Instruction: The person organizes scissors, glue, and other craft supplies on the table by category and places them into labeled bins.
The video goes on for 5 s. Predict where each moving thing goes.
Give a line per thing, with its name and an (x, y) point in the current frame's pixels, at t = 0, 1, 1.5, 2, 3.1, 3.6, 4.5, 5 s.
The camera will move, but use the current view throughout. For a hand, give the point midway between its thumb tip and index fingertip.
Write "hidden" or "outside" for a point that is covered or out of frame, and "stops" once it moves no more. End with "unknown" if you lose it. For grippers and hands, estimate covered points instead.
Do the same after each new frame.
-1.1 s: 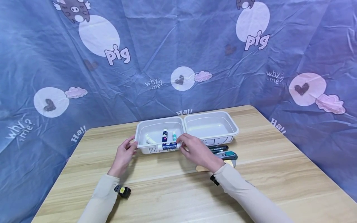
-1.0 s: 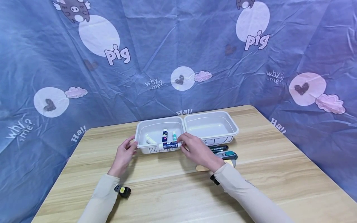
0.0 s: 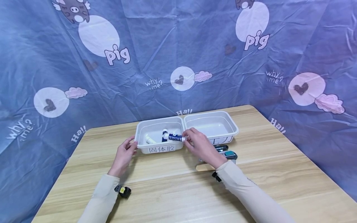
yellow utility knife: (208, 167) (208, 167) (208, 167) (208, 167) (213, 167) (214, 169) (208, 161) (206, 152)
right hand: (186, 140) (186, 138) (185, 139) (196, 139) (220, 169) (221, 170) (217, 163) (215, 152)

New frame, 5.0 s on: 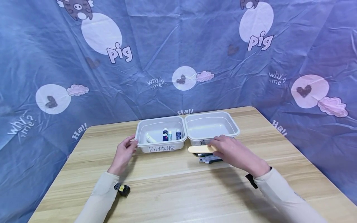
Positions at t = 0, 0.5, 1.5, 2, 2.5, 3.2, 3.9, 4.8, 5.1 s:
yellow utility knife: (206, 149) (204, 140) (206, 131) (207, 131) (208, 132) (209, 133) hidden (208, 132) (208, 132)
right hand: (216, 153) (214, 143) (216, 135) stops

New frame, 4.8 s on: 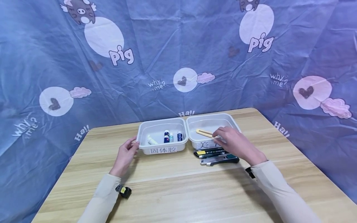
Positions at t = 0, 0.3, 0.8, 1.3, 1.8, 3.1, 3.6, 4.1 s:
teal and silver utility knife: (220, 160) (220, 160) (220, 160) (217, 160) (218, 160) (216, 159) (213, 150) (214, 142)
right hand: (218, 141) (220, 149) (223, 156) (224, 159) (225, 163) (222, 163) (219, 152) (219, 144)

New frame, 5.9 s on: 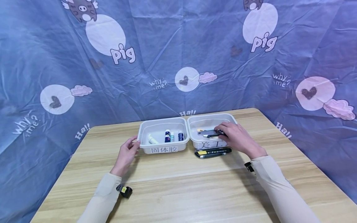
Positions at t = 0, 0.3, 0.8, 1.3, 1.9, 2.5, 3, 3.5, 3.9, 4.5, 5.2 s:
black and yellow utility knife: (213, 152) (213, 152) (213, 152) (213, 152) (213, 152) (212, 152) (212, 153) (212, 155) (212, 155) (212, 150) (214, 142)
right hand: (221, 134) (221, 134) (222, 134) (218, 137) (217, 155) (219, 157) (218, 157) (219, 159) (219, 158) (220, 155) (223, 143)

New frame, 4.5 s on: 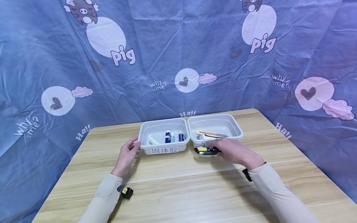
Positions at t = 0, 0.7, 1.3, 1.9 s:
black and yellow utility knife: (211, 150) (214, 142) (214, 137) (213, 135)
right hand: (220, 155) (223, 144) (223, 139) (223, 138)

